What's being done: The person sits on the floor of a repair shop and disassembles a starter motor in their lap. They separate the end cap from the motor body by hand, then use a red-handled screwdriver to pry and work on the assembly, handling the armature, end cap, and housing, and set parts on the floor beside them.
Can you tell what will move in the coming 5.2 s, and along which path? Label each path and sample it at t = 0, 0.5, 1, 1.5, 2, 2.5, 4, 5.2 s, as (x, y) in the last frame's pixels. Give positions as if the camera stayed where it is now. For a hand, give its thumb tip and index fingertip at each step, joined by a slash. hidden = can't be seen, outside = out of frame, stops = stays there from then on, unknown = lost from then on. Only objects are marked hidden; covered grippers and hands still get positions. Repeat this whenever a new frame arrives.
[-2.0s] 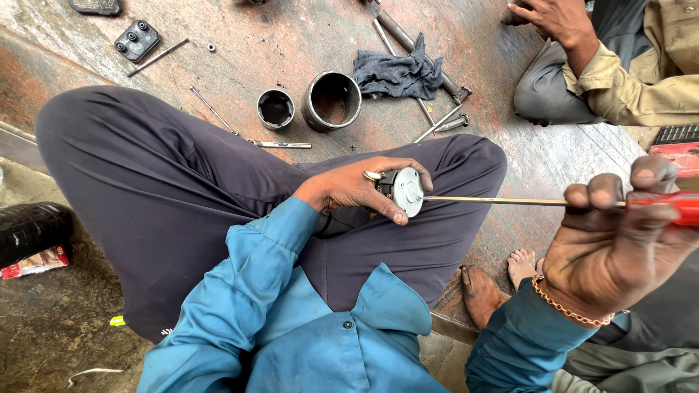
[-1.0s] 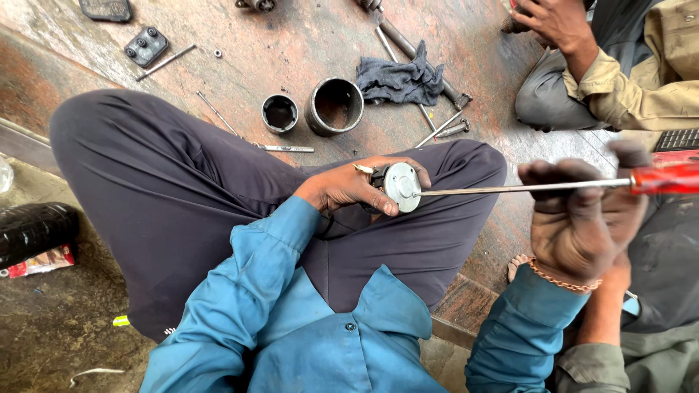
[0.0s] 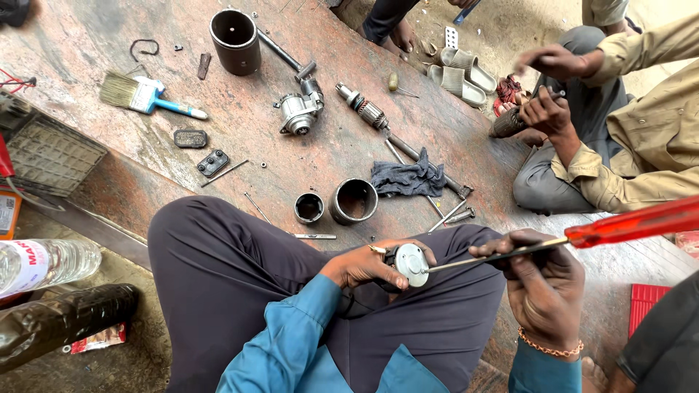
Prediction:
red-handled screwdriver: (568, 240) (569, 250) (583, 273) (583, 270) (576, 274) (564, 299) (589, 249) (565, 221)
brown brush holder plate with wire lead: (391, 258) (391, 258) (394, 259) (397, 261) (401, 262) (406, 258) (404, 261) (399, 258)
left hand: (407, 292)/(431, 264) (405, 294)/(430, 265) (409, 297)/(433, 267) (412, 298)/(434, 270) (418, 300)/(434, 264) (427, 293)/(436, 258) (425, 300)/(438, 260) (420, 296)/(437, 257)
right hand: (516, 256)/(513, 236) (571, 286)/(571, 221) (686, 304)/(660, 263) (649, 276)/(656, 257) (635, 282)/(645, 270) (596, 319)/(638, 309) (672, 263)/(648, 257) (539, 234)/(556, 207)

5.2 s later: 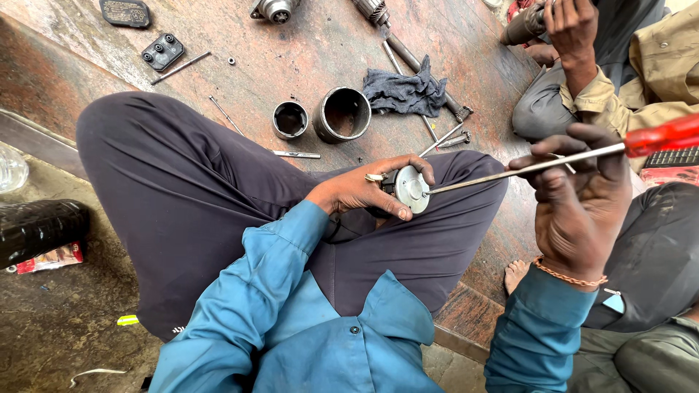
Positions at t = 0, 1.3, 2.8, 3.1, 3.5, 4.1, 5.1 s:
red-handled screwdriver: (590, 154) (556, 186) (400, 282) stops
round silver end cap: (412, 189) (415, 184) (374, 146) (387, 149) (381, 127) hidden (386, 116)
small motor armature with copper commutator: (379, 188) (373, 189) (343, 163) (345, 168) (327, 153) (266, 181) (264, 150)
brown brush holder plate with wire lead: (390, 183) (381, 186) (357, 156) (361, 165) (340, 146) (285, 171) (277, 142)
left hand: (409, 224)/(430, 184) (400, 223)/(418, 184) (381, 183)/(368, 142) (380, 194)/(362, 151) (372, 157)/(351, 143) (301, 198)/(294, 154) (296, 165)/(281, 127)
right hand: (549, 166)/(574, 137) (524, 225)/(513, 210) (388, 184)/(375, 134) (387, 189)/(381, 139) (385, 131)/(397, 102) (256, 88)/(252, 78) (397, 132)/(401, 116)

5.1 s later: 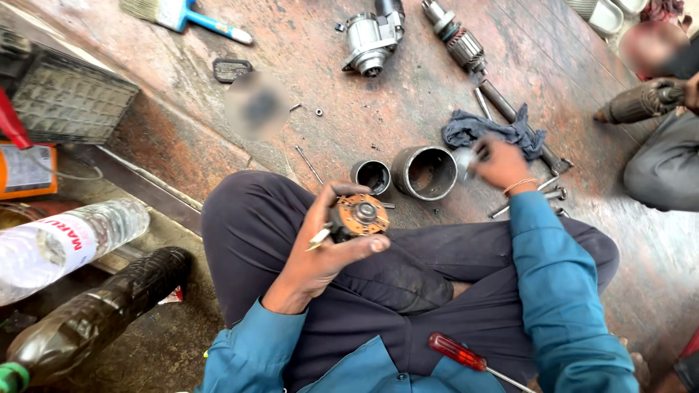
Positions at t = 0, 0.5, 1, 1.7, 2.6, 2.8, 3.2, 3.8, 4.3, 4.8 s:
round silver end cap: (466, 162) (446, 76) (438, 76) stops
small motor armature with copper commutator: (349, 222) (212, 258) (185, 275) (204, 260) (325, 225) (321, 211) (333, 205) (337, 209) (334, 200) (327, 194)
brown brush holder plate with wire lead: (363, 214) (163, 256) (126, 272) (147, 249) (386, 245) (385, 237) (402, 262) (415, 289) (411, 283) (406, 266)
dark blue-grey rag: (494, 132) (494, 132) (496, 140) (499, 162) (480, 156) (479, 153) (508, 162) stops
small white ring sleeve: hidden hidden hidden (486, 168) (483, 141) (483, 138) (473, 136) (372, 222) (373, 218) hidden
left hand: (383, 245)/(366, 193) (151, 305)/(188, 218) (138, 237)/(164, 228) (157, 231)/(177, 222) (361, 258)/(342, 193) (356, 243)/(336, 182) (363, 238)/(347, 178) (370, 247)/(353, 185) (366, 242)/(351, 179) (358, 228)/(355, 171)
right hand: (472, 169)/(479, 152) (458, 89)/(464, 79) (470, 165)/(455, 140) (511, 166)/(503, 144) (484, 142)/(473, 126) (485, 132)/(486, 127) (479, 139)/(471, 124) (378, 212)/(373, 199) (377, 234)/(371, 204) (351, 231)/(358, 199)

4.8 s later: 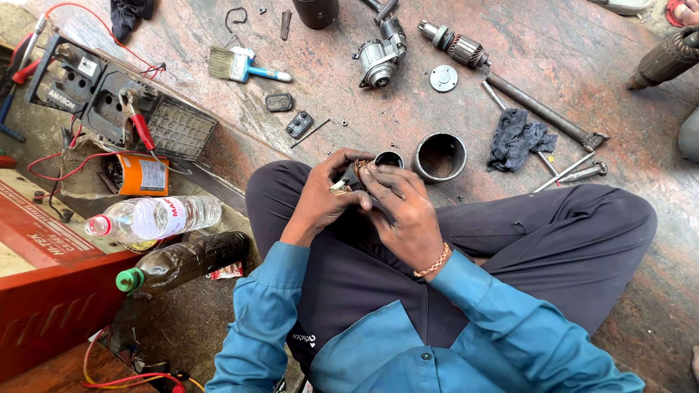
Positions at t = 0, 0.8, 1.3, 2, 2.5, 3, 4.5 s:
round silver end cap: (443, 77) (443, 77) (441, 79) (396, 145) (388, 161) (346, 169) (362, 147)
small motor armature with copper commutator: (347, 180) (359, 177) (367, 177) (394, 182) (397, 186) (364, 189) (387, 170)
brown brush holder plate with wire lead: (364, 177) (495, 155) (493, 161) stops
left hand: (375, 206)/(371, 161) (385, 200)/(379, 150) (389, 196)/(363, 156) (399, 170)/(398, 173) (394, 162)/(401, 173) (358, 153)/(376, 157) (364, 139)/(399, 156)
right hand: (367, 206)/(364, 172) (497, 149)/(500, 147) (448, 104)/(447, 74) (436, 186)/(421, 146) (423, 202)/(426, 147) (374, 213)/(403, 136) (428, 152)/(406, 138)

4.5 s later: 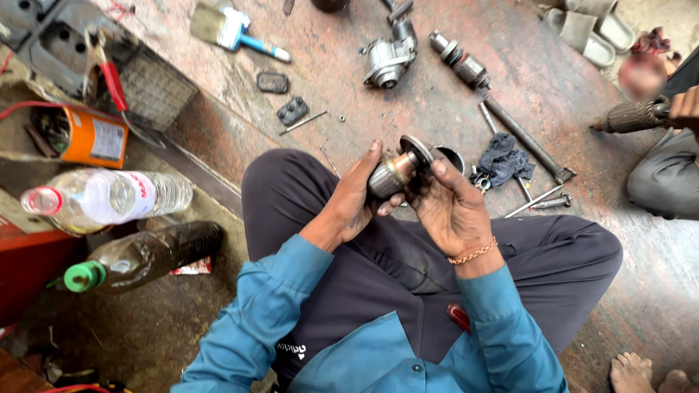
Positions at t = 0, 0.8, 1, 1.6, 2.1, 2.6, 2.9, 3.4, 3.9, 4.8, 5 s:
round silver end cap: (417, 154) (357, 154) (368, 148) (527, 153) (488, 170) (523, 185) (583, 190) (584, 184) (631, 174) (600, 172) (590, 174)
small motor armature with copper commutator: (391, 176) (398, 172) (397, 171) (412, 150) (424, 166) (419, 182) (408, 193) (403, 190) (408, 182) (422, 184) (422, 186)
left hand: (374, 140)/(403, 163) (383, 142)/(404, 155) (381, 146)/(397, 159) (411, 125)/(417, 126) (434, 144)/(441, 144) (418, 153)/(434, 160) (422, 157)/(444, 148) (416, 154)/(434, 146) (414, 147)/(428, 144) (425, 155)/(432, 158) (428, 155)/(433, 161)
right hand: (440, 165)/(415, 146) (436, 162)/(418, 139) (434, 164)/(420, 144) (451, 148)/(441, 129) (456, 161)/(449, 151) (444, 198)/(455, 165) (424, 218)/(455, 167) (426, 213)/(454, 166) (509, 183)/(472, 164) (483, 188)/(469, 168) (455, 199)/(465, 173)

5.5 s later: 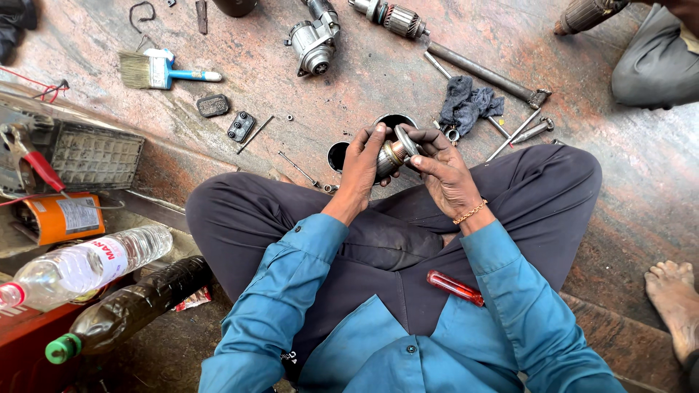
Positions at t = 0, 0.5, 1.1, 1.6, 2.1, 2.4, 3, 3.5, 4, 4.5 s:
round silver end cap: (406, 142) (415, 165) (414, 158) (414, 155) (407, 153) (410, 150) (419, 161) (403, 150) (408, 153) (406, 155)
left hand: (381, 125)/(391, 132) (396, 133)/(411, 123) (398, 129)/(419, 118) (397, 127)/(413, 122) (392, 126)/(406, 121) (391, 125)/(408, 119) (406, 133)/(420, 126) (391, 123)/(408, 117) (392, 124)/(408, 122) (390, 126)/(406, 123)
right hand: (415, 161)/(415, 136) (434, 192)/(409, 139) (422, 203)/(423, 121) (447, 171)/(396, 145) (440, 170)/(394, 145) (473, 114)/(488, 109) (403, 198)/(418, 136) (411, 195)/(391, 139) (427, 176)/(397, 151) (427, 174)/(391, 152)

